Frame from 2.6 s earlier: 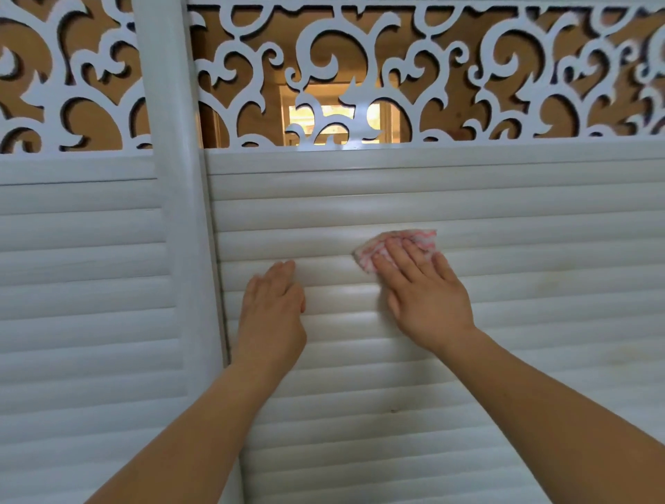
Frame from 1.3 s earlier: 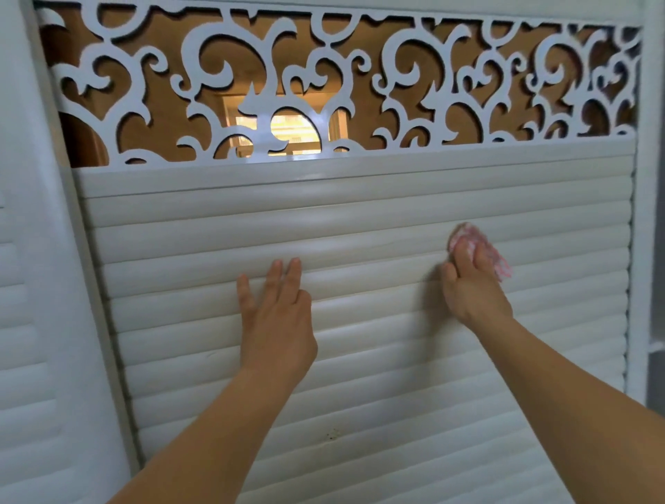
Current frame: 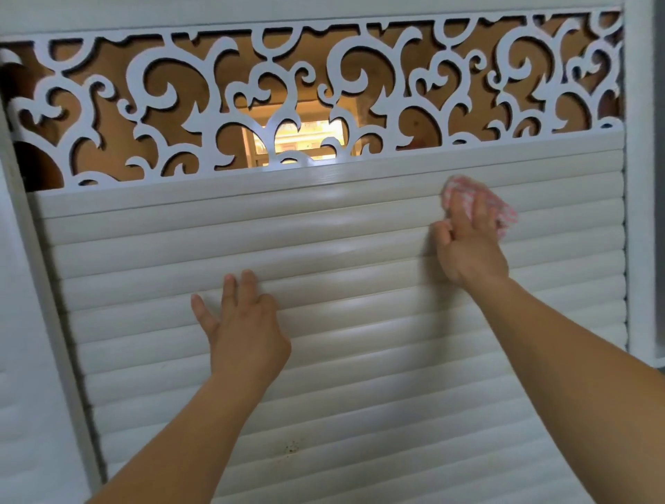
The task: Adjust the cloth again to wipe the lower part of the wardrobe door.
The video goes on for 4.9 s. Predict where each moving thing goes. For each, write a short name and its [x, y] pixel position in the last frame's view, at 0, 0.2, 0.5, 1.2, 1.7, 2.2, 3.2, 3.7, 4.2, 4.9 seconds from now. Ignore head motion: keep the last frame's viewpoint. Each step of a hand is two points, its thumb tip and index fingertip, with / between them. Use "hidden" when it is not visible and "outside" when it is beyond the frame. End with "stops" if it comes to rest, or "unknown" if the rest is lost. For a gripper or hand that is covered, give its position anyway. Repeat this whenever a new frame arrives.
pink and white checked cloth: [478, 203] [466, 219] [410, 234] [450, 251] [448, 259] [554, 243] [516, 275] [385, 298] [397, 294] [359, 253]
left hand: [261, 322]/[273, 313] [271, 324]/[280, 315] [273, 323]/[283, 311] [369, 293]/[376, 280] [375, 289]/[375, 281] [367, 308]/[373, 309] [378, 315]/[391, 312] [340, 341]/[352, 339] [334, 325]/[346, 319] [329, 346]/[339, 346]
right hand: [443, 221]/[453, 190] [428, 228]/[447, 207] [401, 269]/[400, 247] [429, 278]/[430, 252] [450, 284]/[438, 262] [553, 260]/[542, 236] [526, 270]/[520, 264] [392, 319]/[383, 296] [400, 312]/[391, 304] [368, 264]/[363, 238]

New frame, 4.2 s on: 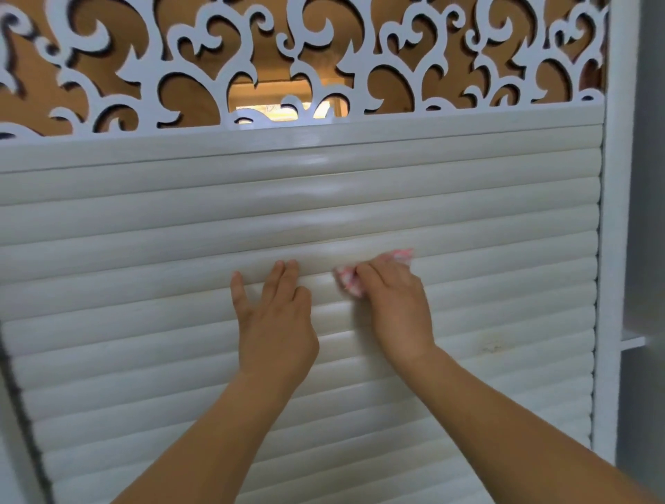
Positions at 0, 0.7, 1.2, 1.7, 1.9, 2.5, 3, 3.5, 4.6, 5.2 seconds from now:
pink and white checked cloth: [364, 272] [323, 227] [316, 225] [260, 299] [204, 265] [128, 313] [218, 300] [157, 343] [200, 368] [202, 369]
left hand: [292, 304]/[306, 297] [285, 326]/[299, 327] [240, 373]/[258, 368] [210, 424]/[211, 389] [175, 416]/[173, 384] [164, 449]/[166, 418] [163, 447]/[162, 429] [134, 449]/[154, 433] [161, 455]/[170, 433] [142, 449]/[159, 446]
right hand: [366, 291]/[357, 283] [332, 239]/[328, 211] [313, 221]/[326, 222] [243, 305]/[274, 308] [212, 272]/[200, 258] [150, 325]/[138, 304] [224, 308]/[219, 285] [178, 346]/[166, 328] [218, 368]/[204, 352] [214, 375]/[204, 355]

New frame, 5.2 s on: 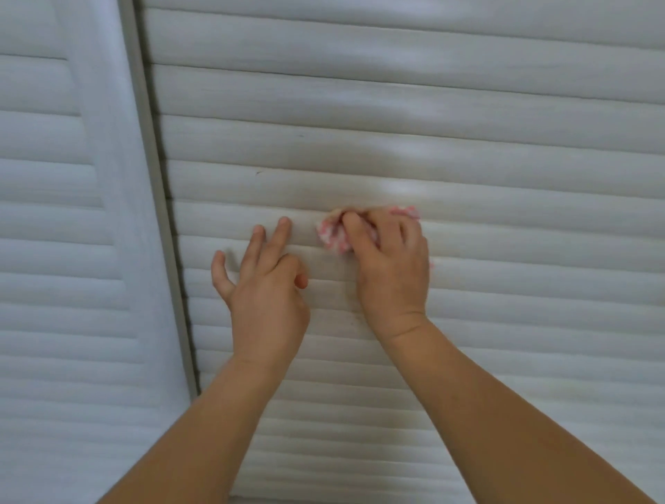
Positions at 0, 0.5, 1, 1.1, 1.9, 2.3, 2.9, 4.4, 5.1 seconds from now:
pink and white checked cloth: [348, 229] [532, 242] [372, 266] [365, 266] [335, 294] [446, 296] [315, 318] [245, 311] [301, 341]
left hand: [282, 289]/[302, 291] [300, 296]/[327, 293] [298, 292]/[312, 301] [293, 295]/[306, 302] [302, 383]/[317, 372] [316, 390]/[331, 385] [307, 404]/[323, 384] [277, 411]/[293, 388] [265, 407]/[251, 346]
right hand: [363, 238]/[352, 215] [542, 253]/[540, 227] [388, 281]/[378, 255] [381, 283]/[367, 256] [354, 321]/[336, 288] [440, 329]/[441, 285] [334, 343]/[326, 311] [272, 302]/[262, 301] [315, 333]/[310, 323]

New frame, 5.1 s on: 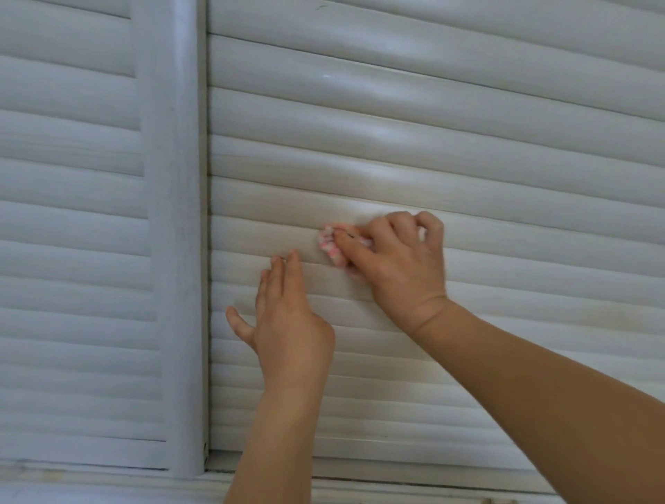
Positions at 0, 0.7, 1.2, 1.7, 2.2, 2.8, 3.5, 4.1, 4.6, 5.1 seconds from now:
pink and white checked cloth: [339, 243] [387, 233] [510, 253] [567, 258] [448, 288] [469, 327] [382, 321] [496, 350] [368, 361] [491, 361]
left hand: [293, 319]/[280, 245] [299, 325]/[291, 240] [321, 328]/[307, 248] [359, 329]/[357, 250] [332, 343]/[339, 262] [301, 357]/[319, 273] [295, 357]/[308, 280] [303, 375]/[322, 301] [301, 377]/[321, 308] [300, 382]/[322, 304]
right hand: [357, 232]/[350, 223] [394, 239]/[397, 212] [530, 240]/[529, 231] [589, 257]/[577, 239] [456, 310]/[461, 272] [499, 356]/[476, 320] [389, 325]/[397, 300] [508, 346]/[508, 349] [376, 360]/[375, 353] [487, 361]/[492, 350]

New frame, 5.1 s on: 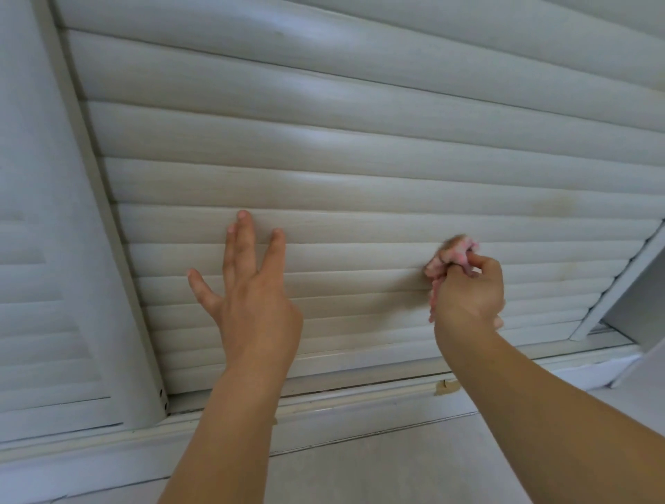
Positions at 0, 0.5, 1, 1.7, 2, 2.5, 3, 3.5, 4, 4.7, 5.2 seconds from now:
pink and white checked cloth: [449, 260] [381, 235] [409, 236] [365, 235] [361, 239] [485, 237] [436, 240] [460, 241] [434, 295] [334, 305] [367, 294]
left hand: [256, 307]/[270, 220] [262, 304]/[277, 224] [260, 303]/[278, 225] [263, 303]/[280, 226] [266, 303]/[286, 234] [279, 301]/[300, 253] [302, 302]/[321, 261] [294, 303]/[322, 266] [261, 345]/[292, 300] [234, 359]/[271, 321] [234, 355]/[268, 319]
right hand: [445, 260]/[449, 250] [397, 243]/[393, 216] [430, 244]/[420, 215] [387, 239]/[371, 212] [387, 245]/[373, 216] [510, 254]/[500, 215] [455, 242]/[450, 200] [477, 248]/[476, 211] [447, 290]/[435, 287] [317, 350]/[308, 313] [345, 323]/[350, 274]

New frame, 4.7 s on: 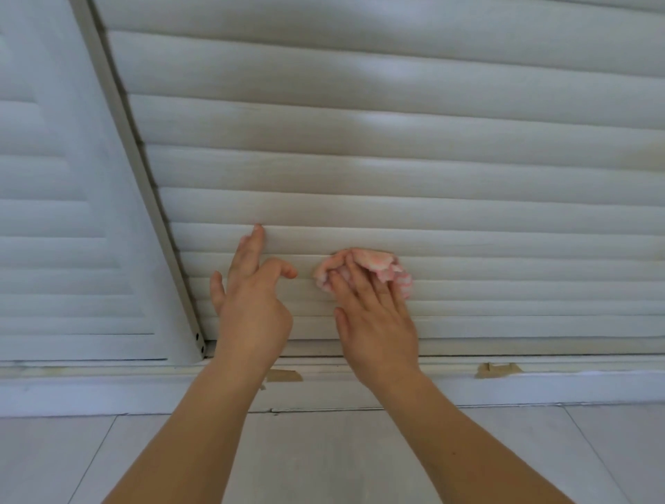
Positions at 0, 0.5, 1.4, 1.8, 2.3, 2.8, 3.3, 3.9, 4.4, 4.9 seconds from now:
pink and white checked cloth: [364, 267] [400, 256] [250, 264] [308, 290] [443, 292] [431, 293] [420, 294] [505, 245] [607, 243] outside
left hand: [256, 309]/[293, 275] [256, 305]/[291, 273] [222, 279]/[245, 248] [232, 296]/[254, 260] [230, 306]/[249, 258] [242, 303]/[254, 259] [259, 309]/[277, 268] [438, 313]/[479, 280] [590, 255]/[617, 238] [652, 271]/[646, 259]
right hand: [342, 311]/[336, 274] [374, 287]/[382, 233] [255, 266]/[242, 254] [313, 282]/[303, 278] [460, 294]/[455, 288] unknown

